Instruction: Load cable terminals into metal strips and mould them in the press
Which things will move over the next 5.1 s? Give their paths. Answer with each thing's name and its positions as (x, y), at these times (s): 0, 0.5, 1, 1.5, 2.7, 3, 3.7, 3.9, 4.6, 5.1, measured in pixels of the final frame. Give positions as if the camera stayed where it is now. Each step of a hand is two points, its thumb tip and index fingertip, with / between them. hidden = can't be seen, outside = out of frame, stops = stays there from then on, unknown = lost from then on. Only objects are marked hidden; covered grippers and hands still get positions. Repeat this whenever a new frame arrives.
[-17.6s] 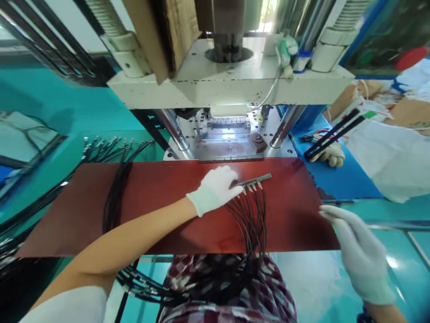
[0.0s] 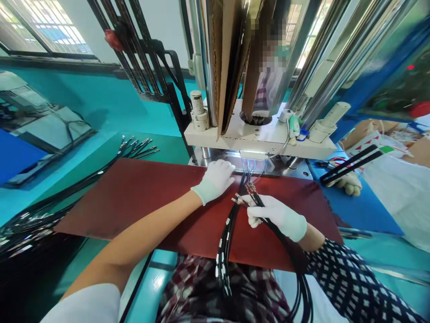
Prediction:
metal terminal strip: hidden (224, 182) (219, 194) (226, 192) (226, 189) (224, 191) (223, 191) (223, 191) (224, 191) (231, 188)
black cable bundle with terminals: (290, 249) (295, 264) (291, 282) (278, 271) (275, 276) (271, 270) (271, 268) (270, 268) (268, 264) (273, 268)
left hand: (236, 175)/(235, 169) (218, 188)/(213, 185) (217, 186)/(220, 206) (226, 184)/(230, 203) (226, 189)/(226, 204) (225, 188)/(225, 205) (222, 186)/(226, 204) (224, 188)/(226, 204) (224, 187)/(226, 205) (230, 195)/(221, 205)
right hand: (245, 211)/(245, 212) (237, 217)/(234, 219) (225, 231)/(226, 234) (223, 216)/(227, 229) (220, 220)/(222, 226) (227, 214)/(227, 213) (222, 213)/(228, 221) (221, 212)/(229, 220) (225, 207)/(231, 214) (226, 212)/(232, 219)

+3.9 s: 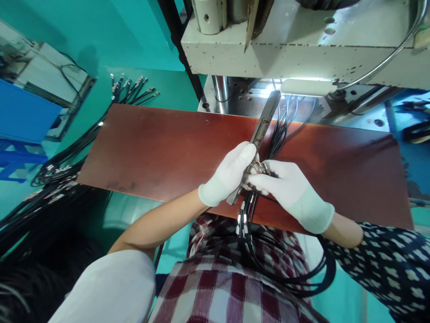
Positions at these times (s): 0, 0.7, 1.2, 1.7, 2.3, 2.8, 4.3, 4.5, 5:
metal terminal strip: (254, 147) (255, 148) (265, 144) (260, 149) (262, 151) (261, 152) (267, 158) stops
black cable bundle with terminals: (327, 256) (328, 254) (331, 256) (330, 249) (336, 252) (338, 253) stops
left hand: (257, 143)/(256, 165) (257, 141)/(256, 166) (264, 153)/(249, 166) (260, 147)/(256, 169) (263, 148)/(258, 171) (264, 150)/(258, 172) (267, 157)/(261, 175) (267, 159)/(262, 176) (268, 163)/(257, 175)
right hand: (249, 175)/(259, 185) (255, 169)/(263, 179) (255, 175)/(263, 184) (267, 173)/(265, 171) (278, 181)/(274, 171) (284, 172)/(288, 177) (279, 168)/(283, 187) (274, 167)/(287, 181) (276, 165)/(287, 178)

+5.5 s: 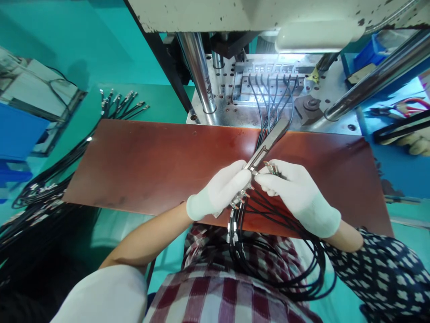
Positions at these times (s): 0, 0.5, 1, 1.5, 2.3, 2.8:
right hand: (258, 175)/(268, 186) (273, 170)/(263, 171) (266, 163)/(273, 176) (261, 165)/(261, 171) (283, 164)/(279, 178) (269, 163)/(281, 180)

